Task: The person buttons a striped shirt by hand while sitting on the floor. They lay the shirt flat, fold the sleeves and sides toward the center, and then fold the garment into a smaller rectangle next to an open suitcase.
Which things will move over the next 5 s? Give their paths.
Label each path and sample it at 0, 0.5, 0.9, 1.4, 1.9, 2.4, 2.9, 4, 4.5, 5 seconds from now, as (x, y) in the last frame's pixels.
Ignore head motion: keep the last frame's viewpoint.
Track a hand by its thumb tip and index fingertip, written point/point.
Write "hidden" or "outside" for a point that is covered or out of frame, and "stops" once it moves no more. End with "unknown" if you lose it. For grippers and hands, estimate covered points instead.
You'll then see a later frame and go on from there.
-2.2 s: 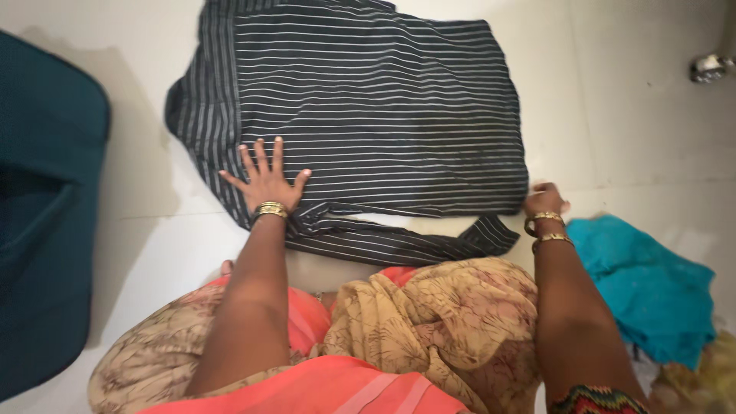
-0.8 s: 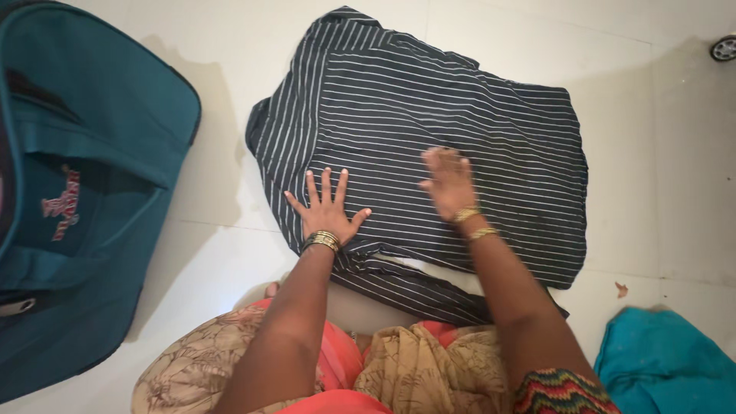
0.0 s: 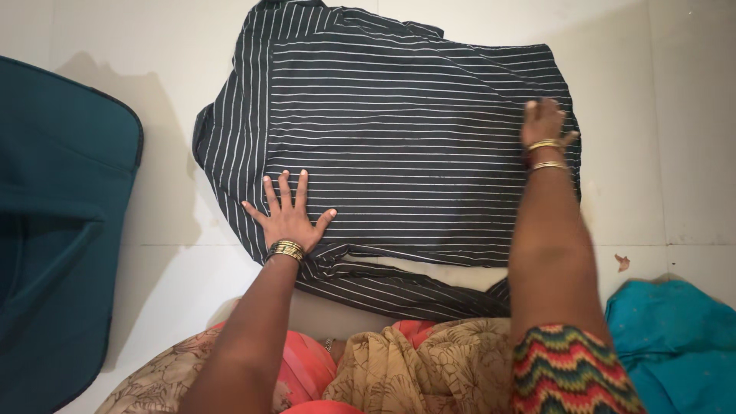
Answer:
black shirt with white stripes: (391, 147) (395, 149) (390, 150) (389, 164) (395, 182) (379, 204) (385, 201) (399, 172) (392, 168) (389, 175)
left hand: (335, 211)/(304, 172) (335, 216)/(304, 174) (332, 219)/(302, 178) (339, 226)/(314, 193) (305, 259)/(300, 248) (324, 296)/(340, 243) (358, 287)/(358, 246) (337, 235)/(328, 235) (329, 248)/(312, 232) (325, 241)/(312, 231)
right hand: (523, 102)/(535, 94) (519, 72)/(535, 58) (447, 160)/(460, 128) (522, 299)/(535, 261) (561, 297)/(563, 272) outside outside (586, 191)/(593, 187) (518, 177)/(525, 168) (550, 168)/(545, 157)

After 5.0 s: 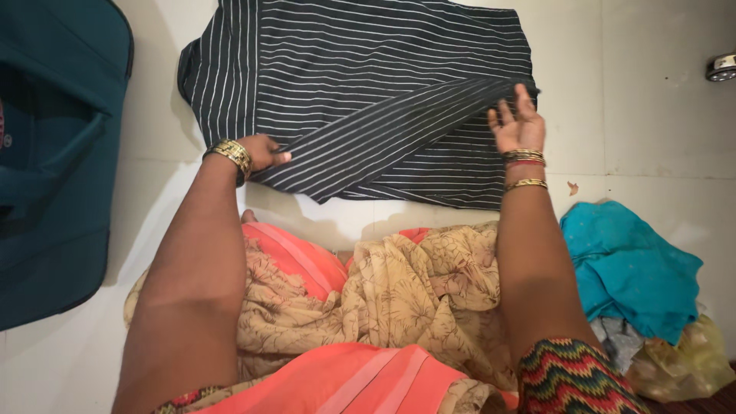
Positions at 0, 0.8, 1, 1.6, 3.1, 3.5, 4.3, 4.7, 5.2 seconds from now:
black shirt with white stripes: (362, 92) (348, 100) (345, 94) (345, 92) (345, 84) (336, 107) (353, 120) (353, 118) (347, 116)
left hand: (290, 159)/(275, 151) (294, 146)/(284, 144) (296, 148)/(285, 143) (281, 172)/(267, 150) (294, 131)/(297, 72) (292, 139)/(292, 84) (278, 75)/(254, 68) (262, 57)/(246, 56) (255, 47)/(250, 46)
right hand: (522, 99)/(518, 89) (339, 230)/(328, 209) (335, 230)/(325, 210) (347, 238)/(330, 222) outside outside (486, 69)/(500, 63) (505, 52)/(508, 50) (367, 5)/(370, 7)

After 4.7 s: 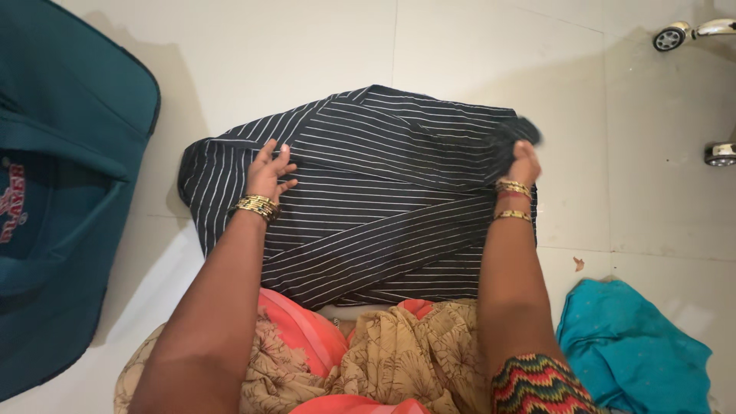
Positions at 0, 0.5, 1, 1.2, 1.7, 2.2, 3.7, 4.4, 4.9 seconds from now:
black shirt with white stripes: (368, 198) (363, 197) (366, 194) (365, 198) (358, 188) (359, 169) (352, 165) (359, 169) (343, 165)
left hand: (289, 148)/(274, 143) (285, 139)/(279, 135) (265, 127)/(271, 116) (258, 130)/(247, 120) (311, 190)/(277, 149) (313, 175)/(275, 132) (310, 168)/(273, 124) stops
right hand: (511, 144)/(513, 141) (386, 104)/(388, 104) (357, 79)/(369, 83) (357, 108)/(375, 83) (380, 169)/(397, 142) (387, 146)/(398, 121) (520, 159)/(524, 158) (508, 174)/(525, 174) (500, 183)/(510, 181)

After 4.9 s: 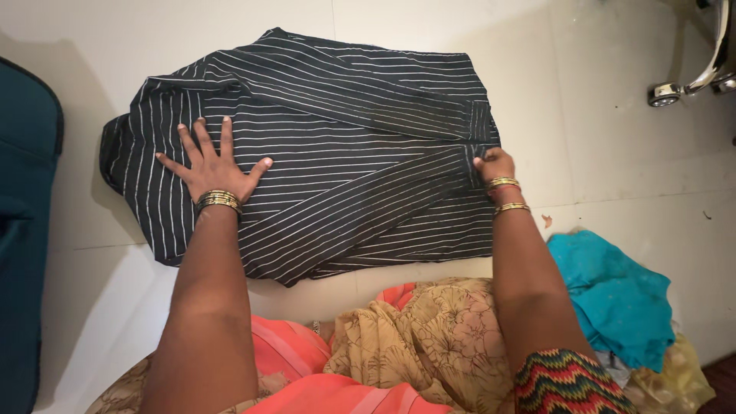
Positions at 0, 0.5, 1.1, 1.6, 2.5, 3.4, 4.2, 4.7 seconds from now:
black shirt with white stripes: (311, 156) (323, 156) (330, 154) (323, 150) (325, 147) (316, 139) (340, 147) (341, 156)
left hand: (272, 162)/(226, 118) (275, 156)/(228, 112) (249, 103)/(210, 74) (271, 81)/(261, 82) (326, 213)/(312, 167) (326, 219)/(309, 169) (329, 255)/(329, 232) (307, 245)/(314, 232)
right hand: (474, 157)/(484, 155) (406, 160)/(427, 133) (364, 178)/(386, 145) (359, 176)/(380, 142) (358, 167)/(377, 136) (445, 194)/(458, 165) (480, 218)/(490, 219) (482, 217)/(491, 215)

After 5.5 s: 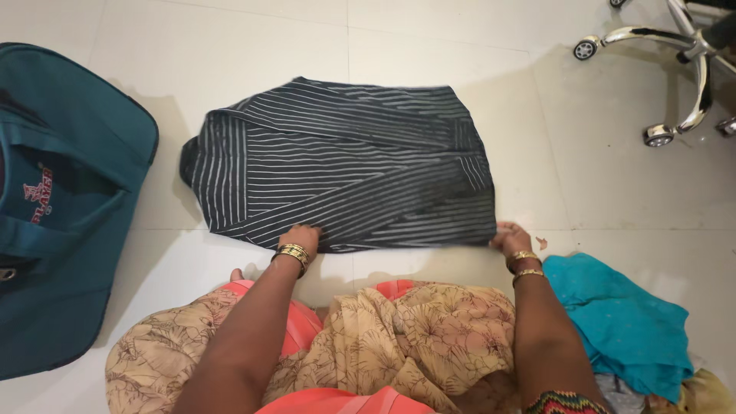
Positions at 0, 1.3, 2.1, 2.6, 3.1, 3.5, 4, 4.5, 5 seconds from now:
black shirt with white stripes: (343, 167) (344, 177) (346, 174) (345, 175) (331, 176) stops
left hand: (310, 240)/(319, 233) (293, 200)/(279, 174) (235, 176)/(189, 124) (234, 174)/(191, 108) (282, 183)/(265, 152) (326, 217)/(312, 186) stops
right hand: (495, 233)/(496, 222) (371, 184)/(390, 160) (372, 184)/(391, 161) (373, 185)/(392, 163) (363, 184)/(380, 162) (365, 182)/(381, 162) (441, 189)/(464, 173) (419, 223)/(430, 196) (457, 224)/(481, 206)

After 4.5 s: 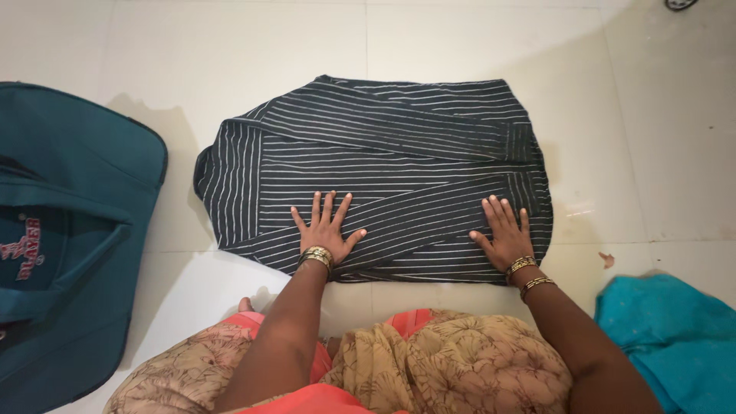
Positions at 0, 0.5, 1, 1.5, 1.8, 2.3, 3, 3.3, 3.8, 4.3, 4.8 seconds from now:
black shirt with white stripes: (374, 179) (374, 181) (372, 180) (382, 182) (386, 184) (383, 200) (380, 175) (378, 164) (378, 168) (361, 170) (363, 170)
left hand: (367, 231)/(351, 196) (368, 231)/(351, 196) (367, 230)/(350, 195) (365, 243)/(354, 204) (291, 283)/(299, 252) (283, 264)/(285, 255) (282, 204)/(278, 204) (279, 202)/(271, 202) (282, 204)/(265, 203) (335, 229)/(330, 197) (337, 235)/(330, 202)
right hand: (472, 233)/(485, 201) (518, 232)/(547, 209) (521, 239)/(551, 213) (522, 297)/(530, 264) (530, 281)/(533, 261) (549, 278)/(546, 269) (557, 181)/(563, 187) (549, 171)/(555, 176) (538, 182)/(547, 185) (409, 193)/(412, 171) (489, 209)/(498, 183)

